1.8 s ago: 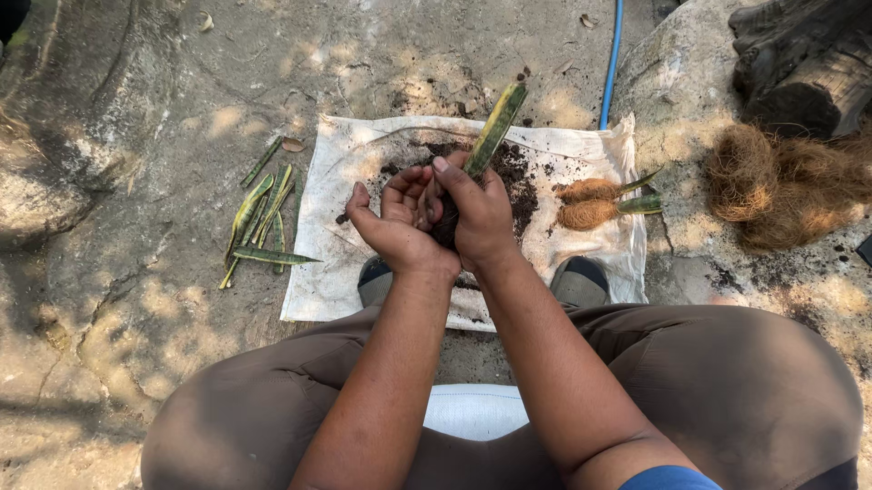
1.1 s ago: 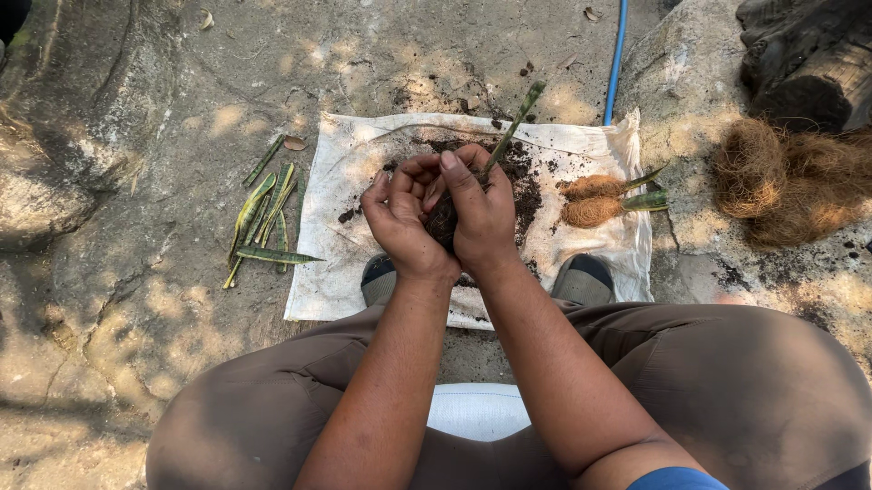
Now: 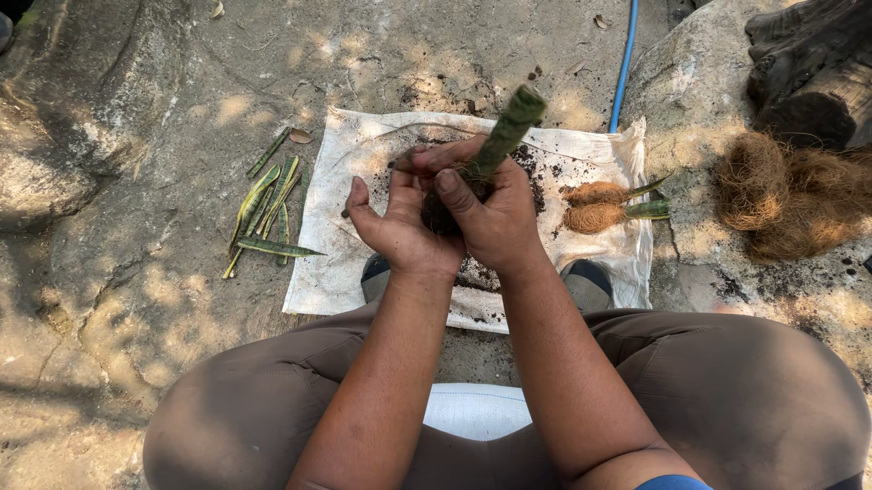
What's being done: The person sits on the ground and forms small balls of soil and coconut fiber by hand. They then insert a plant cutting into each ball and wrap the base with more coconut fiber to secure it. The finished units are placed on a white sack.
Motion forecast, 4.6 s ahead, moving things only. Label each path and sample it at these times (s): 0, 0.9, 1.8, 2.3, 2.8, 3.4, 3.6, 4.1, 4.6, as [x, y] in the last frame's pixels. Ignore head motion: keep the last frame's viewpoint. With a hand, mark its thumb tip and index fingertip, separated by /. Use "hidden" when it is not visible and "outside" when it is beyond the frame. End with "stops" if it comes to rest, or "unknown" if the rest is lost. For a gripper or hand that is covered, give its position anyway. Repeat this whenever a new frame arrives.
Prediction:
snake plant cutting with soil ball: [478, 167] [492, 173] [482, 159] [468, 164] [459, 168] [455, 155] [466, 172] [436, 178] [482, 173]
left hand: [358, 182]/[419, 153] [357, 185]/[417, 151] [354, 188]/[416, 159] [367, 191]/[428, 167] [349, 187]/[414, 155] [359, 189]/[412, 163] [383, 185]/[439, 158] [380, 195]/[415, 185] [421, 216]/[466, 189]
right hand: [447, 183]/[442, 170] [460, 158]/[453, 179] [450, 145]/[451, 161] [426, 175]/[433, 175] [417, 194]/[436, 157] [431, 172]/[427, 155] [432, 179]/[437, 172] [430, 206]/[432, 178] [468, 190]/[469, 183]

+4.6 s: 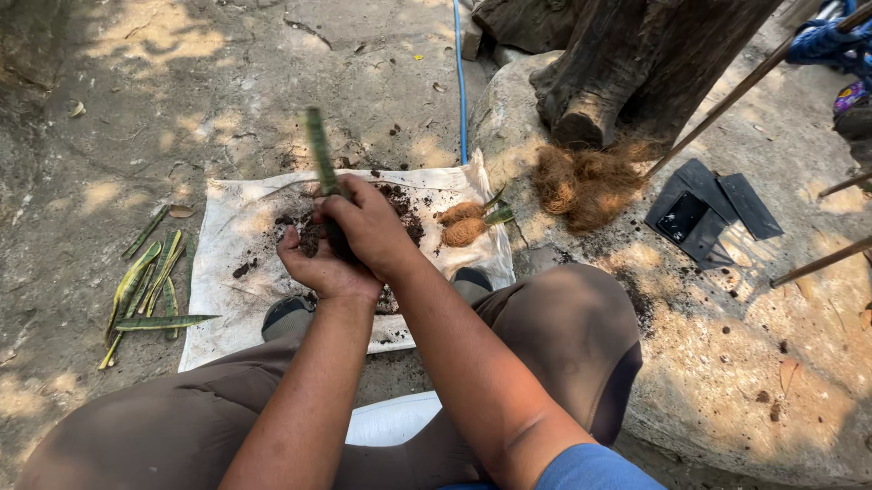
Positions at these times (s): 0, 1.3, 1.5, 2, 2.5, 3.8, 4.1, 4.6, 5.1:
snake plant cutting with soil ball: [330, 188] [371, 187] [352, 183] [366, 190] [347, 197] [342, 190] [337, 183] [355, 193] [322, 191]
left hand: [288, 232]/[323, 204] [279, 204]/[329, 185] [283, 211]/[326, 190] [288, 215]/[335, 192] [281, 212]/[330, 193] [277, 220]/[325, 196] [255, 214]/[303, 188] [275, 215]/[323, 193] [267, 219]/[312, 193]
right hand: [318, 199]/[320, 196] [344, 178]/[346, 194] [334, 186]/[333, 191] [332, 177]/[339, 196] [310, 192]/[320, 203] [306, 193]/[314, 202] [312, 186]/[313, 184] [317, 186]/[323, 199] [296, 190]/[300, 193]

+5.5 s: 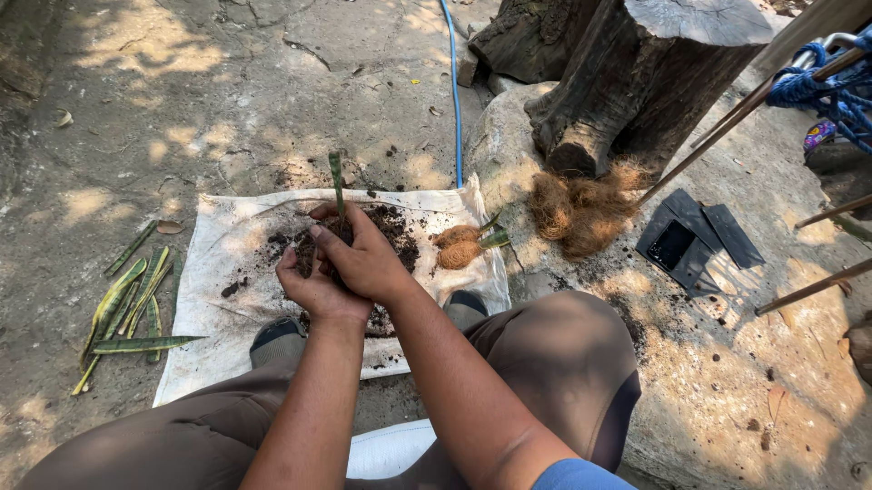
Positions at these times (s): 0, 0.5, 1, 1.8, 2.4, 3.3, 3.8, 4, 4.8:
snake plant cutting with soil ball: [341, 220] [355, 237] [332, 248] [346, 269] [355, 260] [352, 242] [370, 243] [353, 242] [330, 244]
left hand: [288, 251]/[329, 225] [292, 263]/[334, 240] [266, 274]/[305, 262] [282, 296]/[333, 265] [286, 286]/[336, 256] [281, 279]/[324, 249] [311, 266]/[361, 249] [270, 272]/[328, 241] [268, 285]/[316, 243]
right hand: [316, 232]/[315, 216] [329, 252]/[324, 217] [312, 273]/[301, 255] [316, 285]/[324, 283] [320, 270]/[328, 276] [330, 245]/[328, 242] [335, 240]/[342, 250] [332, 244]/[330, 248] [311, 258]/[316, 246]

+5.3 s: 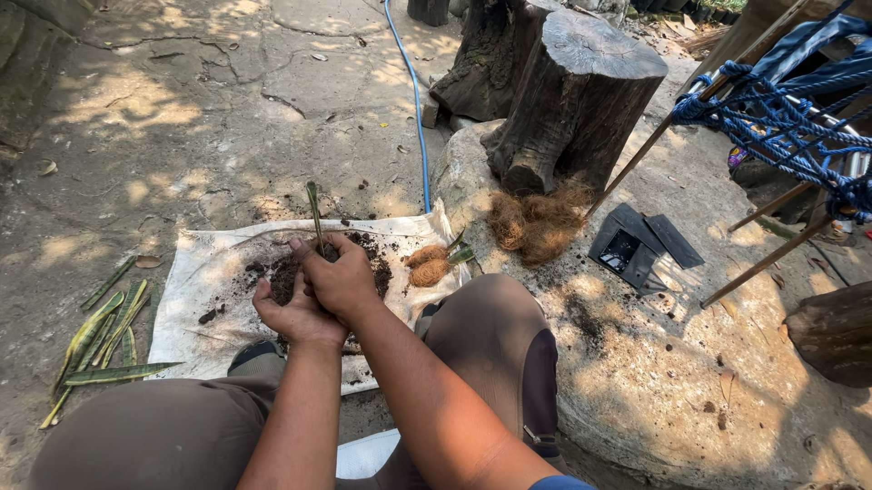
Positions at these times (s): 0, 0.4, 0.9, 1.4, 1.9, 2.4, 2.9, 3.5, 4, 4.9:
snake plant cutting with soil ball: [322, 245] [305, 248] [312, 248] [311, 246] [300, 219] [289, 227] [289, 230] [301, 221] [299, 221] [302, 213]
left hand: [266, 282]/[315, 255] [250, 283]/[280, 268] [256, 284]/[298, 264] [264, 282]/[300, 264] [246, 243]/[285, 221] [248, 248]/[282, 236] [248, 249]/[279, 239] [287, 221]/[302, 218] [288, 223]/[305, 216] [264, 227]/[295, 214]
right hand: [295, 246]/[307, 257] [283, 259]/[292, 249] [291, 248]/[294, 257] [290, 256]/[301, 246] [284, 217]/[286, 218] [275, 223]/[278, 229] [297, 220]/[280, 227] [313, 211]/[304, 201] [304, 222]/[307, 196] [297, 211]/[302, 214]

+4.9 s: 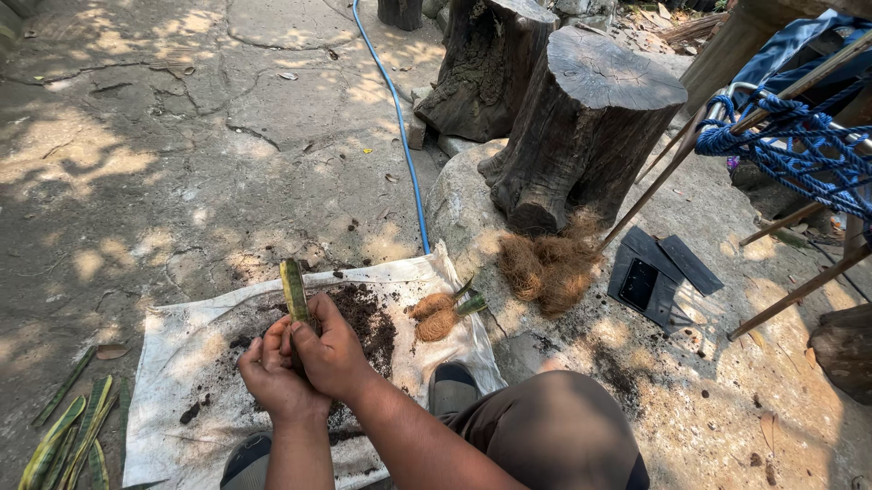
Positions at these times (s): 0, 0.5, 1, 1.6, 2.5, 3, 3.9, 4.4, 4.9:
snake plant cutting with soil ball: [298, 317] [298, 330] [289, 374] [324, 359] [288, 385] [294, 389] [234, 394] [303, 373] [317, 413]
left hand: [252, 340]/[288, 315] [233, 380]/[274, 361] [234, 426]/[276, 387] [261, 404]/[308, 373] [266, 404]/[290, 371] [283, 403]/[290, 376] [243, 388]/[256, 381] [315, 358]/[320, 367] [338, 411]/[322, 425]
right hand: [293, 323]/[298, 320] [291, 346]/[291, 343] [286, 405]/[278, 384] [289, 374]/[299, 381] [314, 373]/[271, 382] [311, 386]/[279, 347] [342, 355]/[317, 318] [410, 311]/[391, 318] [382, 356]/[374, 366]

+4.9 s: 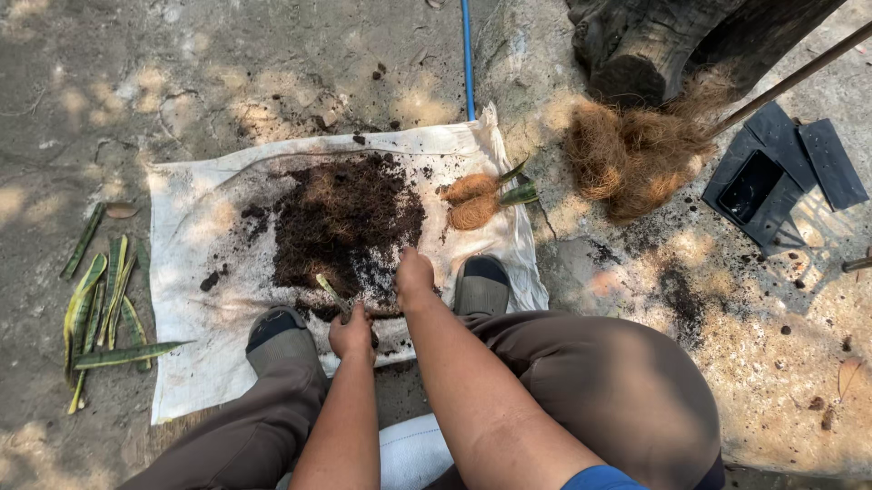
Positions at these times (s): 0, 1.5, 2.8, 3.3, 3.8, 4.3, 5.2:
round clump of coconut fiber: [594, 151] [656, 155] [321, 135] [304, 189] [291, 238] [331, 199] [315, 248]
left hand: [358, 297]/[342, 307] [642, 149]/[615, 122] [288, 88]/[274, 77] [255, 174]/[228, 132] [287, 262]/[257, 224] [339, 236]/[309, 205] [291, 245]/[282, 218]
right hand: [407, 245]/[398, 253] [700, 155]/[682, 157] [320, 94]/[320, 71] [306, 118]/[324, 73] [330, 232]/[351, 136] [364, 180]/[370, 151] [326, 225]/[330, 198]

